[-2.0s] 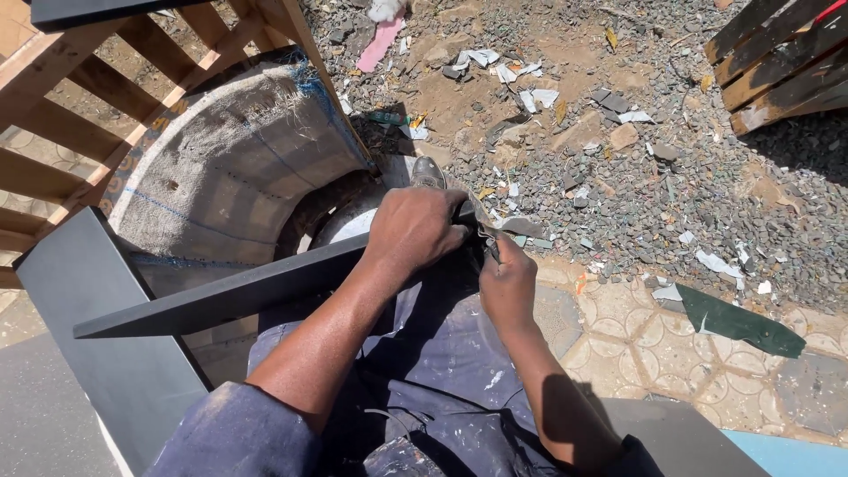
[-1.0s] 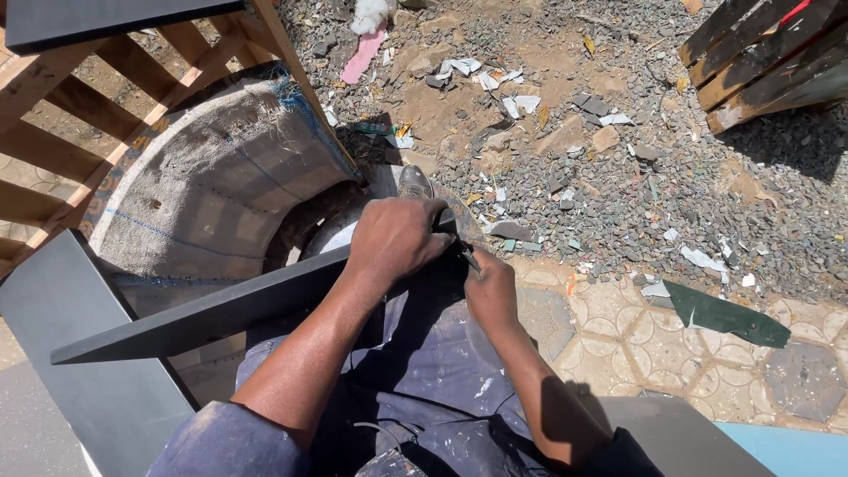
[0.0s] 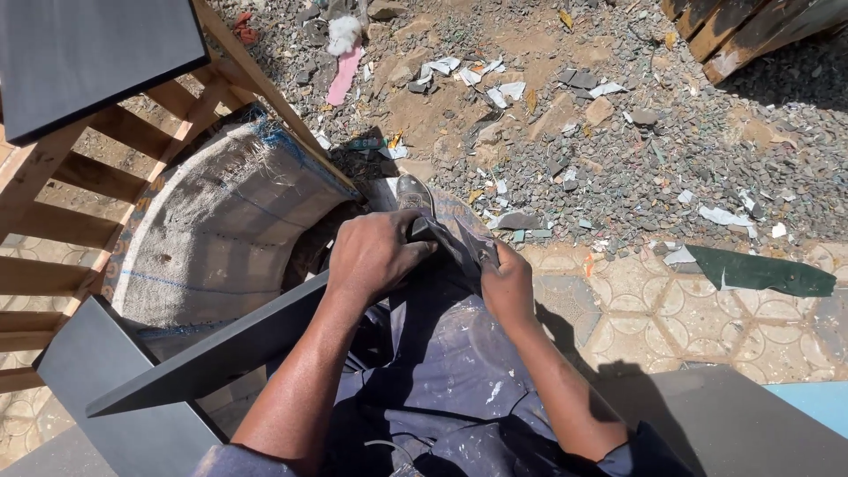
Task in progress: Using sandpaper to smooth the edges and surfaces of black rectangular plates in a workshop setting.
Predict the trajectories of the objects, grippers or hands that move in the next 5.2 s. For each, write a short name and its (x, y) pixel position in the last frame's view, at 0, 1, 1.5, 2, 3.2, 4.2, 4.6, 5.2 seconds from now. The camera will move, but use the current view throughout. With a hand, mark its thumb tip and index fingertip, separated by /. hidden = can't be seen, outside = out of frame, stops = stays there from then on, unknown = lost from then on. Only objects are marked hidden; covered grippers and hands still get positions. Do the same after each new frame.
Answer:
folded sandpaper sheet: (466, 248) (447, 238) (452, 247) (451, 248) (446, 298) (441, 279) (427, 287) (490, 223)
right hand: (485, 267)/(487, 244) (457, 250)/(440, 244) (460, 255)/(446, 255) (465, 255)/(448, 251) (455, 288)/(446, 274) (459, 273)/(445, 258) (454, 296)/(418, 256) (506, 245)/(490, 223)

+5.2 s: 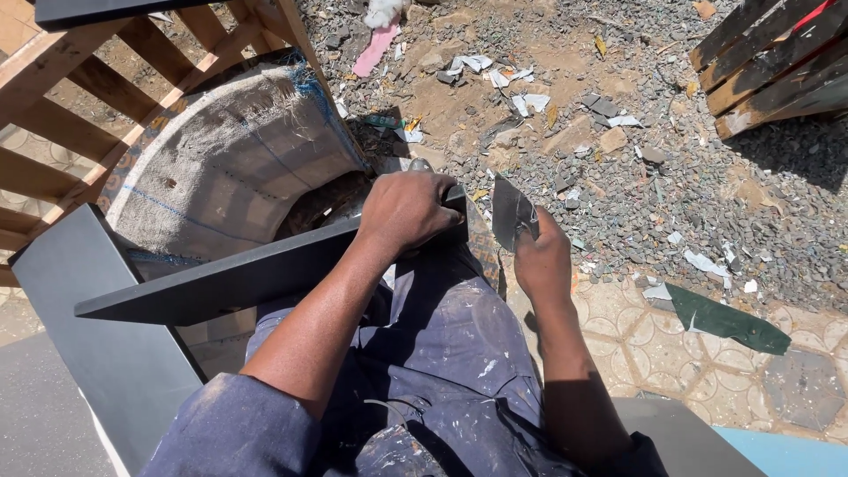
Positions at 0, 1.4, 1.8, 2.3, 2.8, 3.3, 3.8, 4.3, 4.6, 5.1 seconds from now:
black rectangular plate: (276, 268) (281, 267) (284, 270) (284, 278) (280, 281) (277, 277) (283, 271) (312, 264) (300, 264) (287, 280)
folded sandpaper sheet: (511, 215) (472, 232) (471, 221) (498, 261) (445, 263) (449, 270) (457, 238) (418, 235) (343, 270) (355, 262)
left hand: (452, 212)/(443, 205) (447, 216)/(439, 207) (450, 217)/(436, 204) (448, 221)/(437, 204) (446, 220)/(438, 203) (447, 220)/(437, 198) (454, 190)/(453, 178) (315, 254)/(286, 232) (311, 254)/(288, 226) (179, 288)/(37, 299)
right hand: (523, 238)/(511, 214) (474, 251)/(464, 221) (476, 235)/(460, 236) (512, 245)/(485, 236) (456, 269)/(456, 261) (455, 271)/(455, 211) (459, 244)/(460, 208) (436, 242)/(436, 233) (374, 273)/(359, 251) (365, 260)/(368, 250)

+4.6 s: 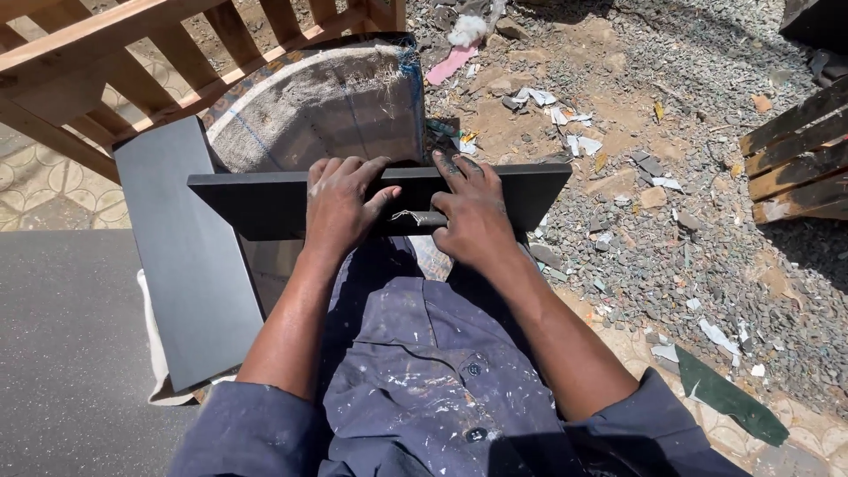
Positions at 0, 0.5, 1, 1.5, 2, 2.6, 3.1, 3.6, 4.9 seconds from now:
black rectangular plate: (384, 201) (367, 213) (353, 219) (322, 190) (296, 243) (328, 236) (351, 236) (350, 241) (337, 271)
folded sandpaper sheet: (417, 220) (430, 216) (445, 210) (454, 190) (439, 215) (438, 227) (435, 228) (421, 228) (436, 263)
left hand: (401, 193)/(387, 163) (267, 192)/(150, 160) (228, 211)/(211, 211) (243, 186)/(208, 169) (300, 219)/(267, 177) (337, 218)/(343, 197) (376, 226)/(378, 199) (383, 239)/(379, 202) (394, 246)/(392, 236)
right hand: (445, 230)/(436, 208) (442, 215)/(445, 209) (462, 212)/(457, 199) (462, 190)/(460, 180) (459, 220)/(448, 206) (445, 254)/(428, 226) (440, 252)/(421, 258) (429, 255)/(412, 211) (443, 270)/(425, 255)

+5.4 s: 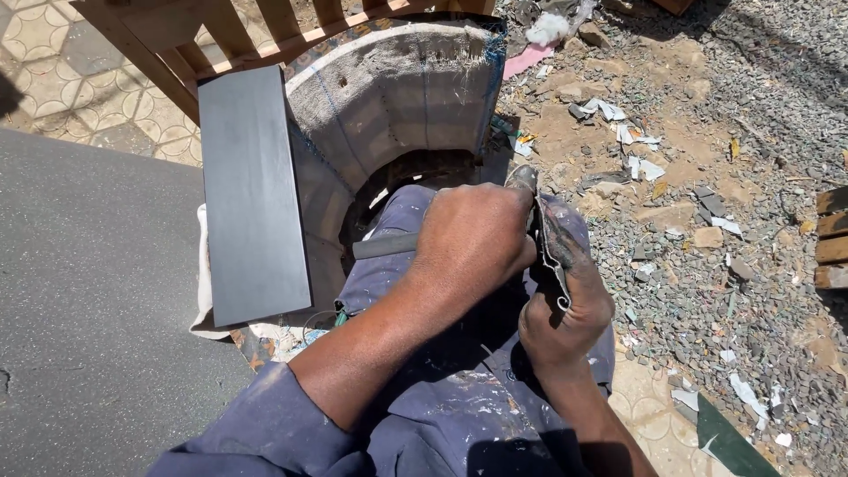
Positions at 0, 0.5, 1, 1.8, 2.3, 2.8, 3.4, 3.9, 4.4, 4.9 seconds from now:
black rectangular plate: (440, 241) (445, 247) (454, 247) (470, 246) (488, 238) (486, 234) (488, 233) (492, 233) stops
folded sandpaper sheet: (550, 252) (548, 252) (556, 252) (560, 241) (568, 228) (580, 230) (576, 234) (563, 223) (565, 229) (556, 238)
left hand: (512, 237)/(507, 219) (514, 241)/(508, 226) (518, 244)/(519, 227) (525, 243)/(524, 225) (516, 244)/(533, 221) (539, 240)/(533, 222) (536, 235)/(536, 217) (536, 237)/(518, 217) (534, 236)/(527, 219) (525, 238)/(522, 225)
right hand: (547, 258)/(543, 238) (547, 254)/(550, 237) (540, 257)/(553, 239) (559, 247)/(558, 227) (568, 260)/(561, 215) (581, 259)/(576, 226) (578, 266)/(590, 216) (566, 276)/(573, 222) (571, 282)/(575, 220) (569, 298)/(558, 233)

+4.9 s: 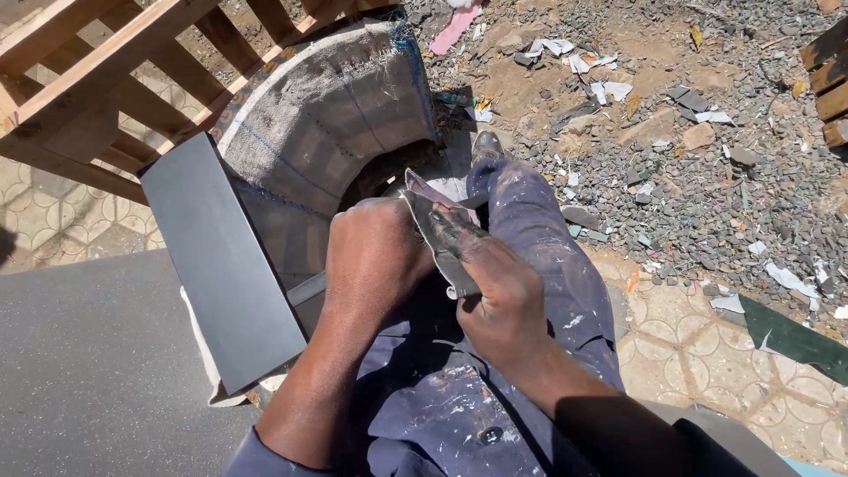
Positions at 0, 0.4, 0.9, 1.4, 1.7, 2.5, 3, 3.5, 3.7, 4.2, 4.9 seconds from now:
black rectangular plate: (387, 252) (392, 247) (388, 254) (385, 256) (379, 245) (351, 262) (382, 245) (377, 248) (369, 238) (386, 210) (390, 210)
folded sandpaper sheet: (440, 232) (458, 218) (467, 248) (501, 221) (426, 223) (387, 237) (451, 185) (443, 198) (443, 190) (439, 178) (457, 168)
left hand: (417, 240)/(412, 227) (413, 249)/(422, 218) (415, 256)/(427, 223) (408, 261)/(423, 226) (374, 255)/(386, 215) (354, 263)/(334, 244) (338, 272)/(321, 259) (266, 302)/(246, 287) (252, 267)/(206, 229) (412, 241)/(408, 189) (365, 218)/(348, 212)
right hand: (478, 283)/(434, 229) (495, 257)/(458, 216) (445, 230)/(460, 227) (513, 207)/(512, 204) (458, 257)/(428, 223) (396, 271)/(379, 239) (481, 220)/(452, 193) (473, 214)/(428, 185) (477, 214)/(442, 186) (473, 207)/(443, 178) (476, 204)/(441, 169)

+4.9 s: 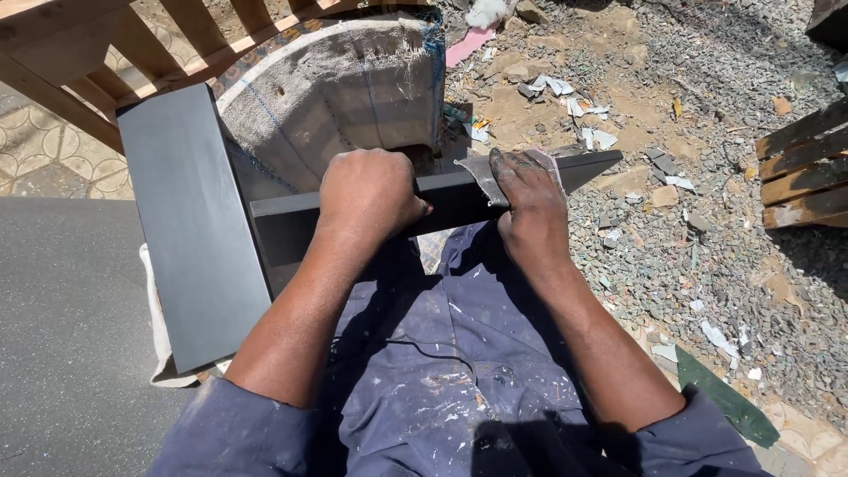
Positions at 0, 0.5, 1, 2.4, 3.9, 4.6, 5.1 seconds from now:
black rectangular plate: (437, 203) (448, 199) (451, 196) (471, 213) (479, 216) (472, 220) (469, 231)
folded sandpaper sheet: (510, 178) (514, 181) (503, 185) (549, 211) (602, 188) (512, 238) (547, 225)
left hand: (410, 205)/(394, 195) (406, 186)/(406, 198) (407, 183)/(411, 195) (431, 217)/(429, 222) (441, 229)/(430, 227) (435, 226)/(434, 233) (433, 224)/(434, 235)
right hand: (518, 217)/(494, 175) (514, 214)/(489, 165) (494, 209)/(476, 175) (536, 189)/(553, 191) (576, 190)/(596, 186) (485, 221)/(501, 237) (520, 213)/(539, 227)

